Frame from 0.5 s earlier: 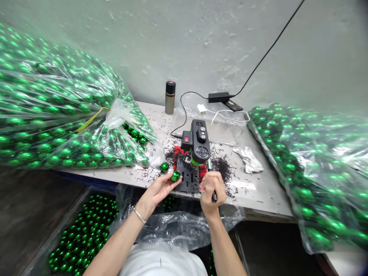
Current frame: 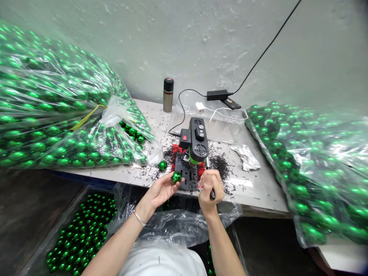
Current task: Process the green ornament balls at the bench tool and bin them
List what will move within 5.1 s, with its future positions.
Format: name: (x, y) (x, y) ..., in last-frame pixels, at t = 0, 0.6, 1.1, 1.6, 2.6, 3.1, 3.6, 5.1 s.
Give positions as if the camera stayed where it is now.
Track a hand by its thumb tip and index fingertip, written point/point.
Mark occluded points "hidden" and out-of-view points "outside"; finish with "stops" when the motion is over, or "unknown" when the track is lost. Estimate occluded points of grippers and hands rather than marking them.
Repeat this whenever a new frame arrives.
green ornament ball: (177, 177) (174, 171) (184, 171) (187, 173) (179, 174) hidden hidden hidden
large yellow-tied bag of green balls: (57, 107) (57, 107) (57, 107) (57, 107) (57, 107) (57, 107) (57, 107) (2, 94)
open clear plastic bag: (173, 221) (173, 221) (173, 221) (173, 221) (173, 221) (173, 221) (175, 222) (133, 216)
left hand: (174, 173)/(177, 176) (174, 169)/(173, 165) (188, 174)/(186, 167) (190, 175)/(189, 168) (182, 176)/(180, 168) (173, 173)/(173, 165) (176, 224)/(173, 202) (98, 145)/(81, 144)
right hand: (206, 177)/(201, 188) (208, 177)/(201, 187) (207, 177)/(201, 187) (203, 182)/(199, 190) (212, 171)/(207, 184) (208, 175)/(203, 187) stops

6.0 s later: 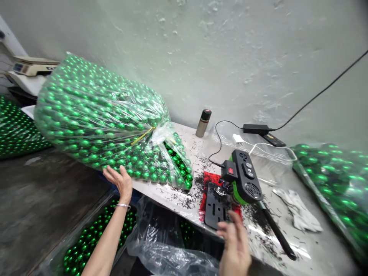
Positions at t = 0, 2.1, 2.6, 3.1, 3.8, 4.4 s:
large yellow-tied bag of green balls: (106, 123) (112, 123) (107, 121) (102, 119) (97, 123) (140, 130)
left hand: (123, 166)/(108, 165) (168, 173)/(175, 165) (168, 173)/(173, 167) (167, 172)/(172, 165) (175, 174)/(179, 167) (184, 191)/(189, 188)

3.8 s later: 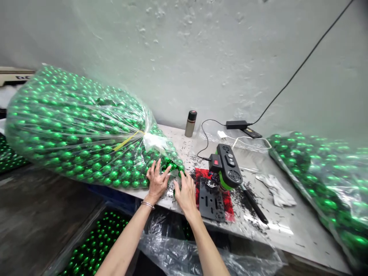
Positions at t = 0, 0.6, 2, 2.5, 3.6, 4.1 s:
green ornament ball: (179, 195) (182, 196) (200, 201) (201, 196) (214, 199) (213, 199)
large yellow-tied bag of green balls: (86, 130) (116, 135) stops
left hand: (168, 173)/(171, 166) (178, 189)/(182, 186) (199, 200)/(200, 195) (204, 196)/(200, 192) (216, 203)/(213, 195) (216, 203)/(213, 194)
right hand: (177, 180)/(180, 171) (182, 200)/(182, 190) (198, 207)/(200, 194) (210, 219)/(209, 204) (258, 229)/(274, 213) (240, 214)/(232, 218)

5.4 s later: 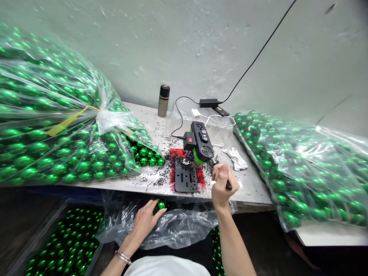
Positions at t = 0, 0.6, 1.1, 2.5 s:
open clear plastic bag: (167, 224) (166, 230) (167, 232) (170, 237)
left hand: (163, 207)/(161, 200) (178, 240)/(179, 241) (179, 249)/(179, 241) (177, 264)/(176, 252)

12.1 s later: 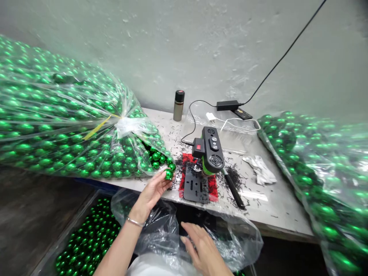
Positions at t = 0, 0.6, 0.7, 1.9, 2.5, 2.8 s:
green ornament ball: (168, 175) (198, 180) (198, 180) (200, 179) (196, 190) (181, 231)
left hand: (168, 173)/(169, 170) (196, 184)/(195, 177) (196, 184)/(195, 177) (200, 186)/(198, 179) (198, 195)/(196, 185) (181, 185)/(179, 174)
right hand: (185, 238)/(179, 224) (192, 242)/(187, 227) (194, 241)/(189, 226) (213, 201)/(207, 203) (231, 181)/(223, 195) (228, 185)/(221, 198)

